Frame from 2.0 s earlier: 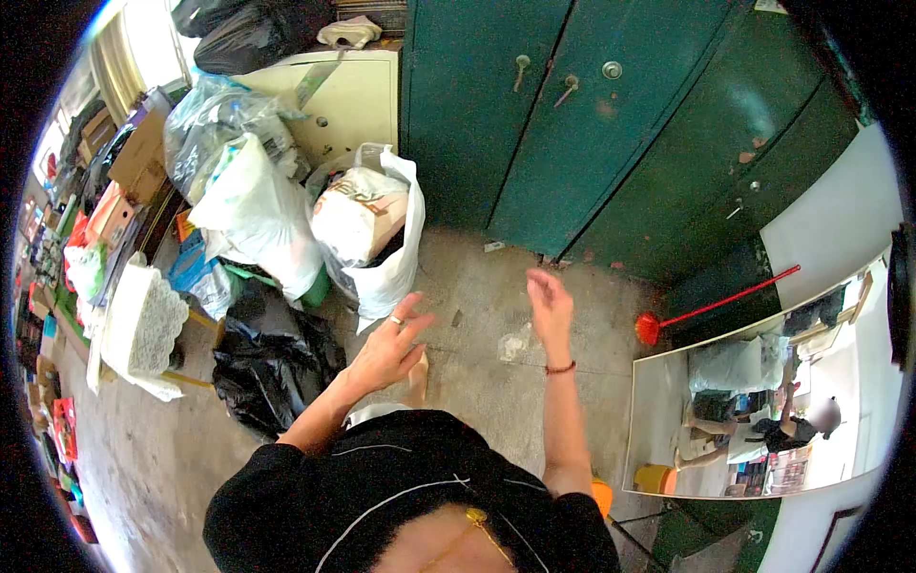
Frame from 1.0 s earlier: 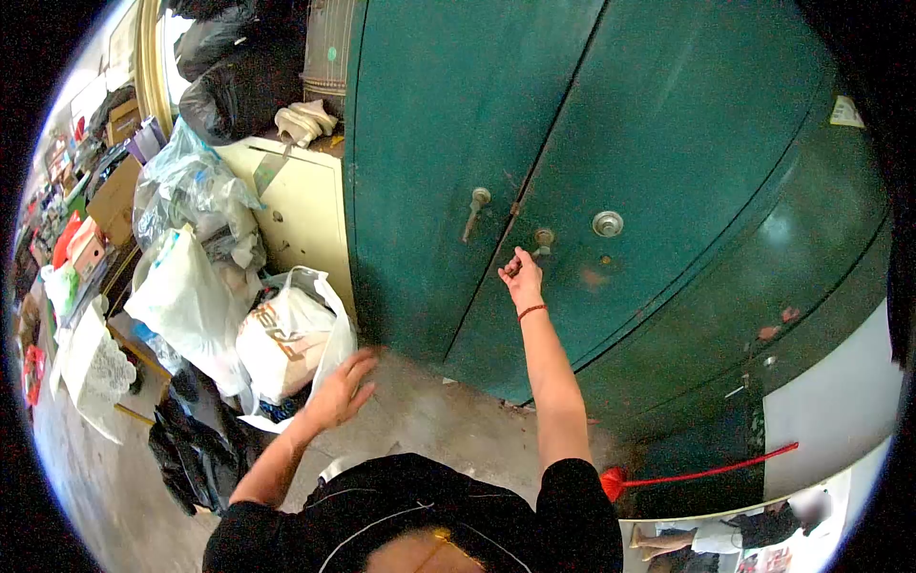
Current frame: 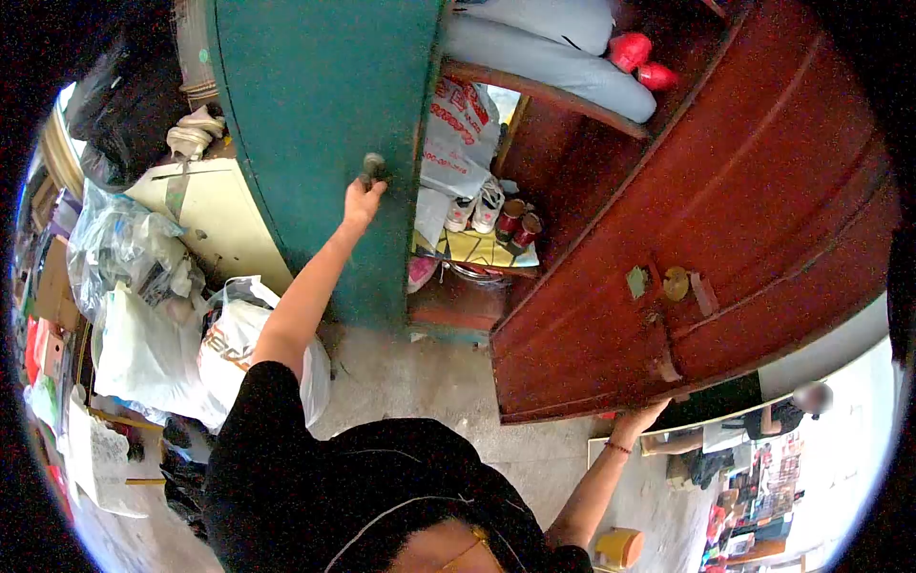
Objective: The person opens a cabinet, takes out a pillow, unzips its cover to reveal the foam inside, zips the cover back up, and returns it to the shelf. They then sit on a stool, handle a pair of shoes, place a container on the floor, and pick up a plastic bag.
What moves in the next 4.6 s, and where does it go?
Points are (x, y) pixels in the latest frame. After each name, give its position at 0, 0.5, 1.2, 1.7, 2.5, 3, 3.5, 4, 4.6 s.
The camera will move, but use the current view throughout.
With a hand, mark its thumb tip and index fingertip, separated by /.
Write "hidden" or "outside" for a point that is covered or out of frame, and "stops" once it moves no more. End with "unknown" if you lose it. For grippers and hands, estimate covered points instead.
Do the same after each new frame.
green metal cabinet door with dial lock: (701, 258) (681, 273) (671, 255) (677, 247) (666, 203) stops
green metal cabinet door with plain handle: (336, 143) (287, 198) (265, 221) (210, 211) (195, 192) (182, 198) (181, 226) (180, 219) (171, 223)
white plastic bag with red print: (458, 136) (458, 136) (458, 136) (458, 136) (458, 136) (458, 136) (418, 117) (405, 124) (412, 133)
left hand: (384, 184)/(377, 188) (295, 245)/(298, 243) (285, 240)/(244, 210) (218, 277)/(179, 256) (231, 270)/(186, 251) (225, 279)/(179, 264) (212, 281)/(173, 284) (216, 275)/(181, 268) (222, 281)/(182, 272)
right hand: (675, 388)/(668, 364) (690, 378)/(692, 375) (705, 352)/(700, 357) (708, 344)/(703, 355) (588, 349)/(584, 356) (470, 162)/(473, 161) (457, 77)/(453, 78) (409, 119)/(413, 122) (457, 106)/(462, 110)

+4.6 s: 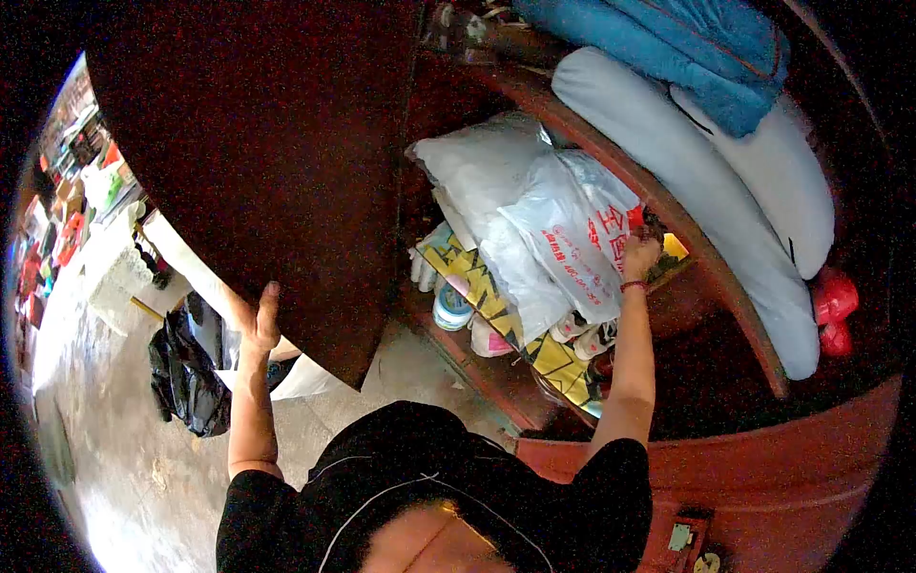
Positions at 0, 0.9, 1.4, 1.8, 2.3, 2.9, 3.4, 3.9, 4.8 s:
green metal cabinet door with plain handle: (258, 179) (259, 108) (283, 97) (280, 94) (271, 119) (260, 180) (266, 214) (271, 225) (271, 217)
right hand: (636, 227)/(639, 233) (749, 192)/(761, 178) (824, 240)/(838, 236) (853, 277)/(851, 306) (842, 210)/(846, 218) (648, 238)/(654, 217) (537, 254)/(534, 234) (555, 263)/(565, 231) (465, 308)/(464, 304)

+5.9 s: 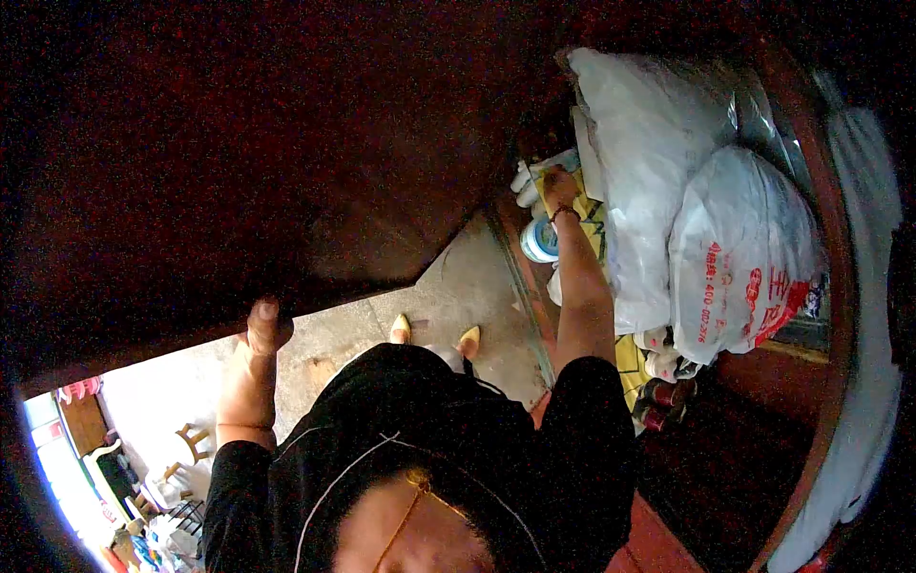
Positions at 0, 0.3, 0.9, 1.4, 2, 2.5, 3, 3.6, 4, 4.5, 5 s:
green metal cabinet door with plain handle: (250, 172) (254, 182) (268, 141) (303, 84) (284, 71) (310, 57) (303, 33) stops
left hand: (283, 300)/(264, 259) (290, 314)/(271, 275) (271, 281)/(259, 241) (214, 202)/(225, 163) (280, 231)/(263, 206) (297, 230)/(281, 197) (339, 392)/(302, 387) unknown
right hand: (543, 172)/(548, 172) (521, 170)/(527, 169) (556, 222)/(567, 212) (621, 366)/(631, 363) (658, 425)/(679, 416) (852, 351)/(880, 349) unknown

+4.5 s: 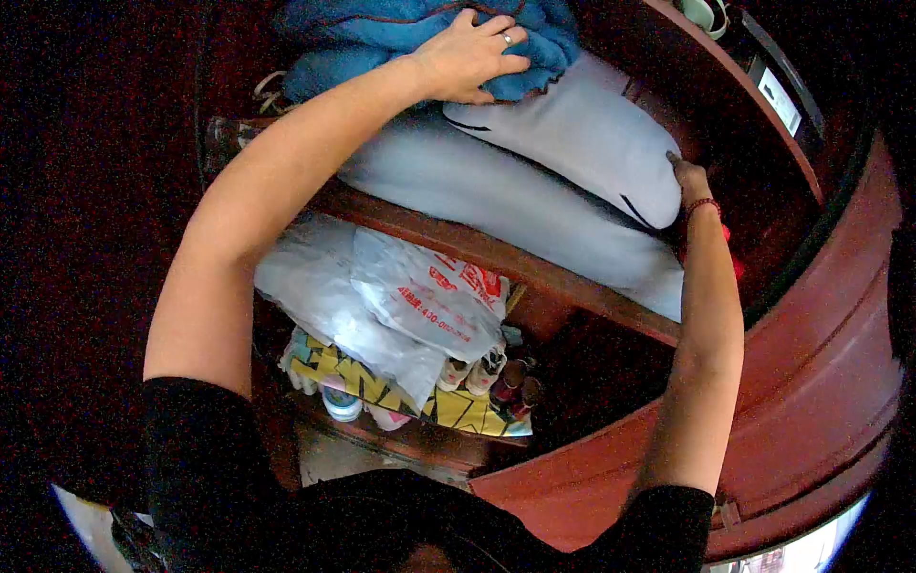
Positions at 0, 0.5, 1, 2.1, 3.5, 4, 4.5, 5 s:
light gray zippered pillow with star print: (580, 140) (616, 161) (570, 303) (585, 376) (548, 408) (553, 497) (523, 459) (503, 491)
folded blue blanket: (422, 46) (419, 49) (388, 61) (516, 39) stops
left hand: (493, 89)/(526, 62) (493, 72)/(522, 45) (493, 93)/(529, 67) (412, 395)/(434, 374) (391, 409)/(365, 368) (343, 411)/(351, 400) (341, 432)/(362, 433) (355, 460)/(344, 443)
right hand: (663, 152)/(678, 164) (737, 145)/(737, 183) (631, 399)/(608, 434) (628, 481)/(662, 456) (562, 499)/(549, 452) (662, 483)/(648, 465) (656, 432)/(635, 437) (592, 427)/(580, 453)

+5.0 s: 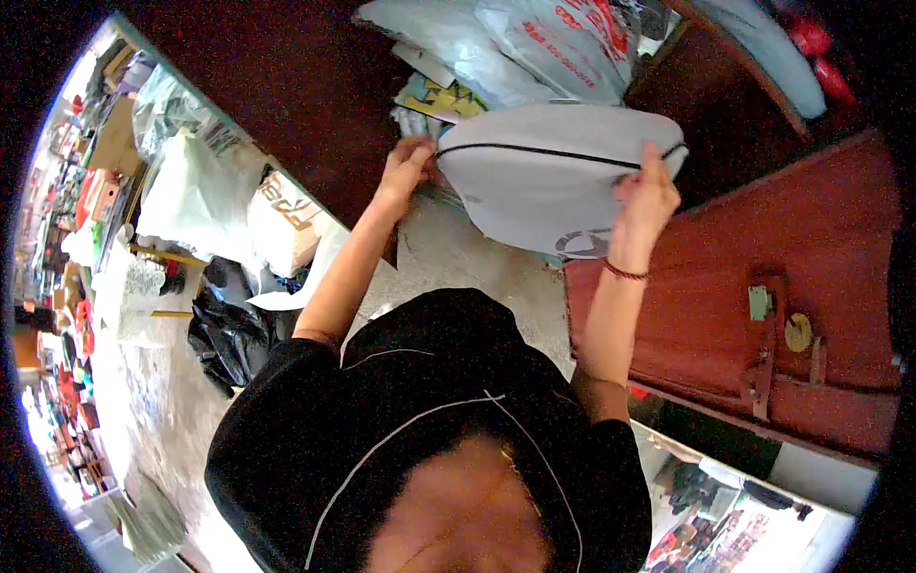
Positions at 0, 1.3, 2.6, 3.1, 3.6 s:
light gray zippered pillow with star print: (558, 175) (545, 161) (586, 152) (613, 234) (600, 338)
left hand: (438, 145)/(433, 141) (449, 165)/(445, 105) (471, 148)/(476, 62) (672, 10)/outside outside
right hand: (653, 148)/(639, 168) (626, 246)/(610, 229) (639, 277)/(650, 253) (678, 293)/(689, 279) (614, 345)/(633, 366)

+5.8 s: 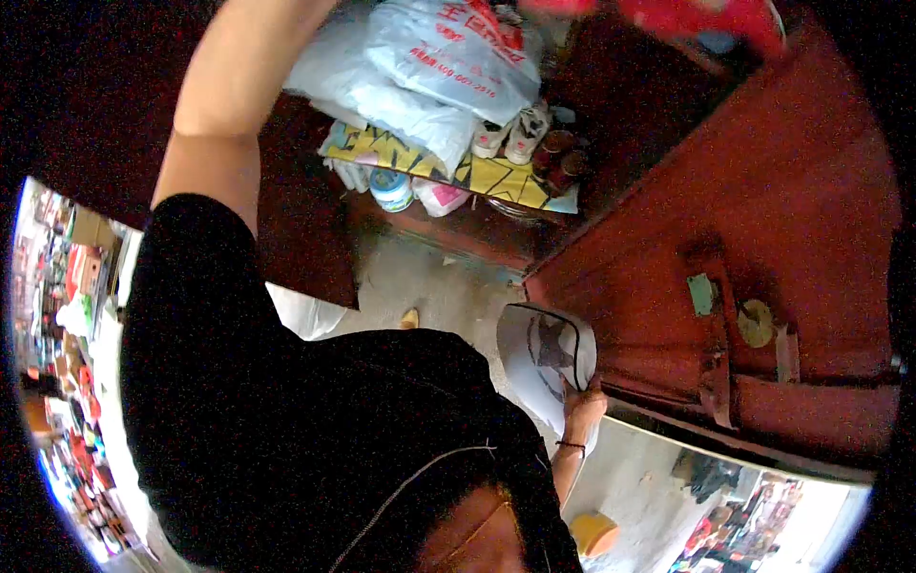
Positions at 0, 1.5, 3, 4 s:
light gray zippered pillow with star print: hidden (370, 23) (350, 40) (350, 40)
pair of red shoes: hidden (331, 206) (483, 180) (504, 205)

